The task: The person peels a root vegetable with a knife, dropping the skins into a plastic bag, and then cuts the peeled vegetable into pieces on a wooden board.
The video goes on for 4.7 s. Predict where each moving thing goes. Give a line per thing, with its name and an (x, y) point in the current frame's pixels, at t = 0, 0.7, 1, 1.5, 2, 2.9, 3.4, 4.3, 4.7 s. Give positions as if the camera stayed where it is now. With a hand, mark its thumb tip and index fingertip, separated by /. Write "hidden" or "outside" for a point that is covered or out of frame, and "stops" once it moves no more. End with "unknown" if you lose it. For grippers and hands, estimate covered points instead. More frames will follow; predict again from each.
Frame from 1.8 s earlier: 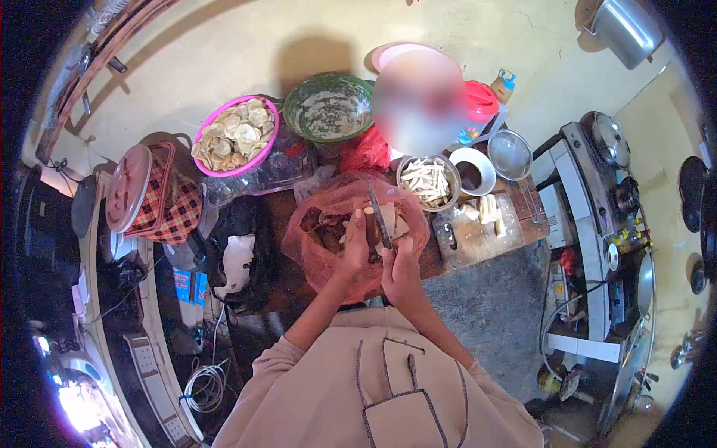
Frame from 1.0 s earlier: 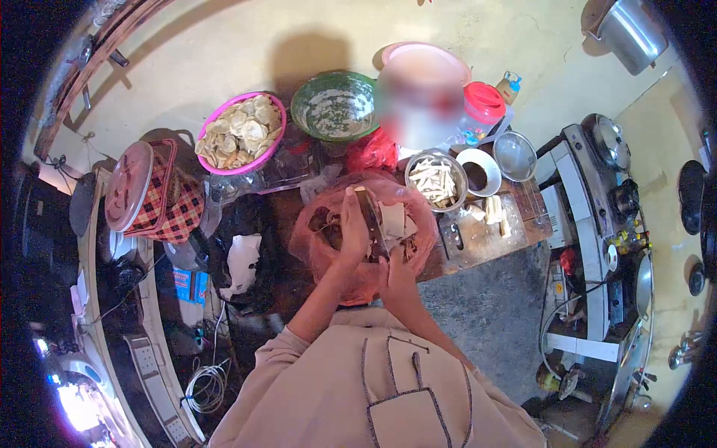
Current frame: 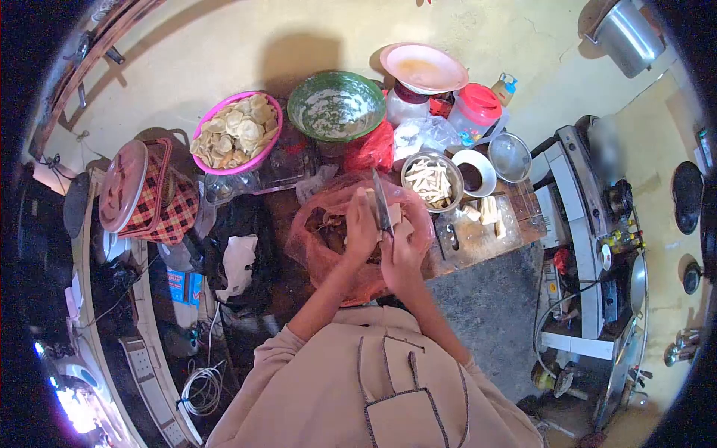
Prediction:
kitchen knife: (382, 208) (381, 210) (380, 212) (366, 221) (368, 217) (377, 209) (376, 209) (413, 192) (413, 196)
cassava root piece: (372, 208) (369, 209) (371, 210) (352, 199) (352, 196) (361, 199) (362, 198) (374, 212) (376, 211)
left hand: (360, 192)/(378, 202) (363, 193)/(374, 204) (356, 193)/(375, 204) (334, 185)/(356, 193) (334, 179)/(357, 188) (353, 181)/(371, 193) (355, 181)/(368, 193) (355, 195)/(376, 200) (357, 194)/(379, 198)
right hand: (390, 230)/(404, 217) (381, 241)/(386, 236) (379, 244)/(384, 239) (385, 254)/(396, 244) (376, 247)/(382, 243) (377, 239)/(380, 235) (375, 236)/(380, 236) (390, 214)/(402, 200) (391, 217)/(403, 208)

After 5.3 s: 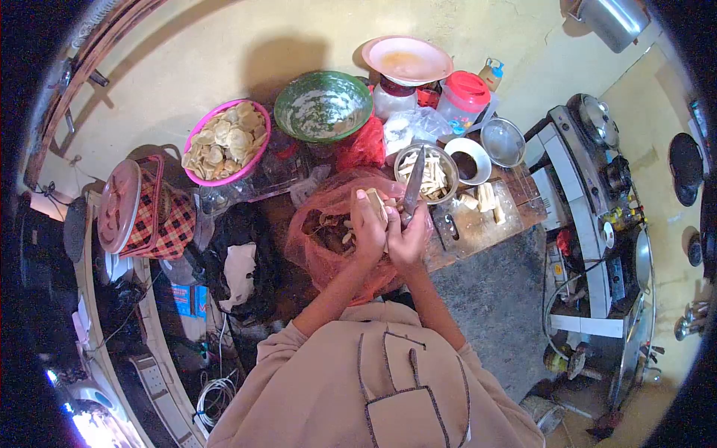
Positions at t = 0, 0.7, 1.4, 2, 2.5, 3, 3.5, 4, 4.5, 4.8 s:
kitchen knife: (413, 187) (414, 184) (430, 185) (423, 189) (437, 189) (437, 189) (426, 186) (473, 180) (437, 179) (449, 208)
cassava root piece: (378, 207) (375, 204) (381, 209) (377, 209) (372, 218) (363, 220) (364, 221) (321, 220) (335, 221) (419, 227)
sheet of cassava peel: hidden hidden (393, 208) (390, 213) (384, 216) (380, 217) (378, 219) (421, 205) (386, 212) (386, 212)
left hand: (357, 193)/(379, 197) (359, 197)/(373, 197) (373, 202)/(374, 201) (381, 201)/(379, 196) (365, 201)/(379, 204) (355, 197)/(375, 204) (359, 195)/(379, 205) (307, 199)/(323, 206) (331, 203)/(339, 207) (405, 214)/(423, 219)
right hand: (390, 206)/(404, 196) (384, 202)/(403, 196) (396, 201)/(409, 192) (392, 202)/(407, 190) (397, 204)/(411, 195) (399, 205)/(413, 195) (392, 205)/(407, 194) (445, 190)/(455, 190) (415, 201)/(428, 200) (421, 236)/(432, 222)

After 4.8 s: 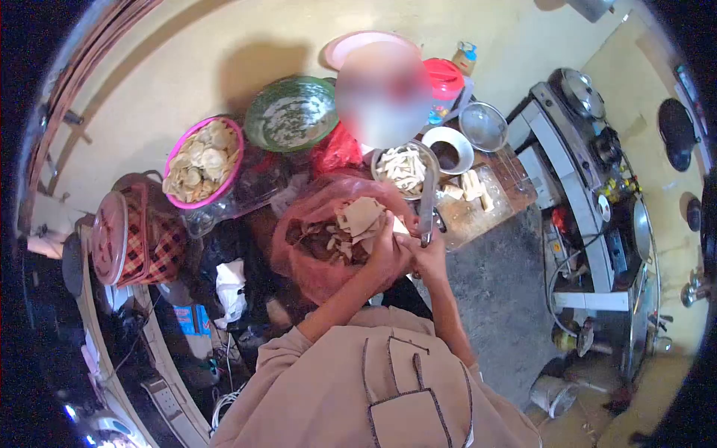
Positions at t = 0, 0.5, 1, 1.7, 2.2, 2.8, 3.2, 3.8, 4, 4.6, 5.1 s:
kitchen knife: (428, 204) (510, 178) (491, 181) (481, 199) (469, 205) (492, 204) (480, 194) (484, 179) (481, 192) (464, 211) (453, 208)
cassava root piece: (399, 226) hidden hidden (461, 204) (458, 210) (470, 204) (457, 207) (464, 194) (454, 196) (455, 189) (444, 206)
left hand: (383, 214)/(402, 217) (369, 203)/(378, 206) (414, 228)/(412, 226) (463, 212)/(457, 197) (456, 215)/(457, 202) (468, 211)/(465, 201) (452, 212)/(453, 203) (458, 196)/(456, 189) (448, 172)/(460, 173) (450, 169)/(460, 173) (436, 179)/(448, 184)
right hand: (401, 235)/(412, 219) (495, 194)/(503, 190) (477, 197)/(484, 187) (475, 213)/(483, 201) (480, 230)/(482, 222) (496, 226)/(498, 225) (475, 214)/(482, 210) (484, 196)/(480, 202) (498, 206)/(496, 208) (486, 220)/(492, 211) (474, 219)/(483, 209)

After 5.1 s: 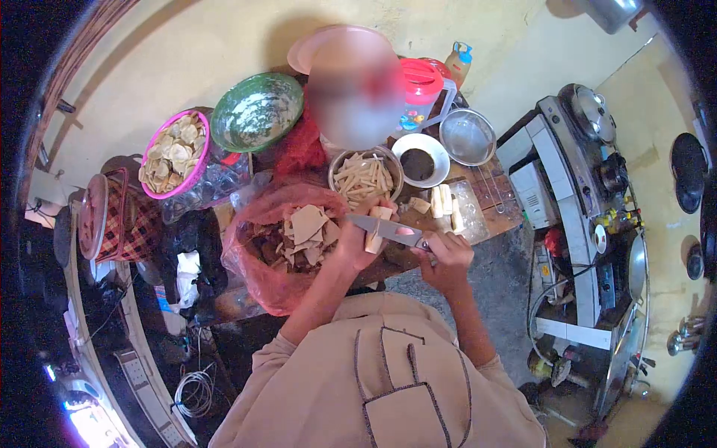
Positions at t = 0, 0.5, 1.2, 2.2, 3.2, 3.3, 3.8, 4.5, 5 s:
kitchen knife: (390, 232) (297, 212) (278, 251) (433, 227) (423, 231) stops
cassava root piece: (378, 230) (279, 266) (228, 236) (422, 228) (412, 232) stops
left hand: (373, 198)/(386, 205) (269, 245)/(274, 233) (241, 245)/(238, 223) (419, 239)/(425, 222) (415, 240)/(411, 225) stops
right hand: (413, 248)/(427, 238) (340, 235)/(325, 211) (304, 260)/(300, 238) (434, 251)/(439, 254) (431, 256)/(436, 252) (428, 255)/(433, 256) stops

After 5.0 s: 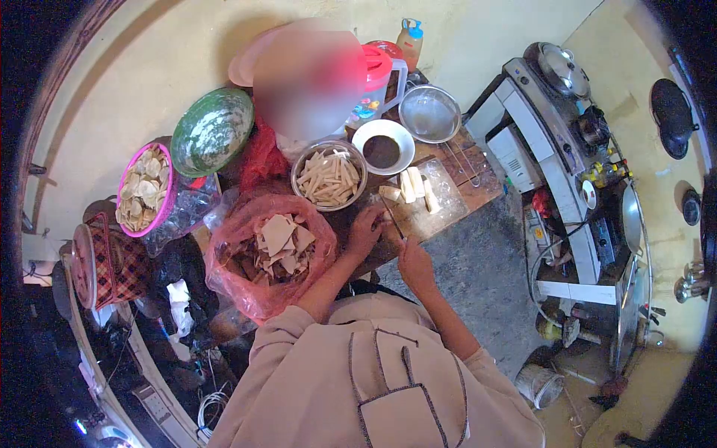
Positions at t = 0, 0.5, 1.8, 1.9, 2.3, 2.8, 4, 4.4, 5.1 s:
kitchen knife: (393, 220) (393, 221) (392, 227) (392, 227) (390, 231) (403, 249) (400, 223) (402, 235) (397, 227)
cassava root piece: (383, 218) (383, 218) (385, 215) (388, 216) (386, 213) (383, 211) (367, 220) (382, 221) (384, 226)
left hand: (387, 225)/(383, 211) (386, 225)/(382, 208) (389, 226)/(382, 202) (395, 225)/(391, 206) (389, 221)/(388, 210) (381, 213)/(378, 203) (363, 229)/(362, 229) (376, 223)/(372, 222) (385, 242)/(381, 212)
right hand: (401, 243)/(408, 247) (403, 242)/(408, 246) (395, 241)/(403, 243) (394, 240)/(403, 241) (394, 240)/(400, 239) (414, 266)/(422, 269) (407, 235)/(414, 233) (410, 251)/(415, 251) (404, 240)/(409, 237)

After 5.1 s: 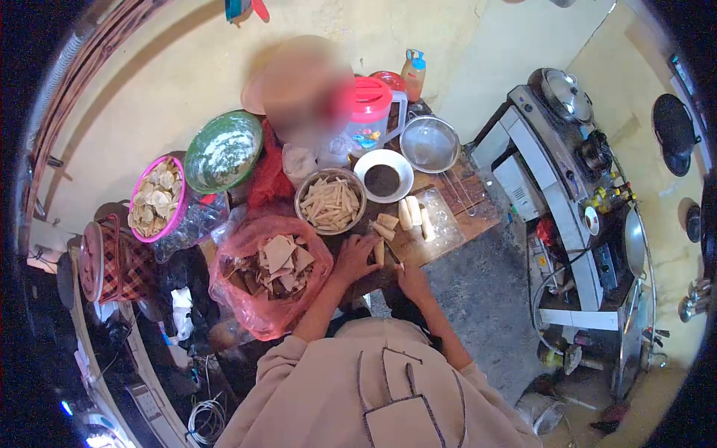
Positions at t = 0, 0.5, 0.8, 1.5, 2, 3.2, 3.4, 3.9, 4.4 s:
left hand: (380, 266)/(378, 238) (378, 259)/(367, 235) (379, 256)/(370, 234) (372, 256)/(379, 235) (371, 261)/(377, 235) (414, 242)/(413, 224) (411, 244)/(411, 228) (386, 241)/(378, 230) (379, 255)/(366, 237)

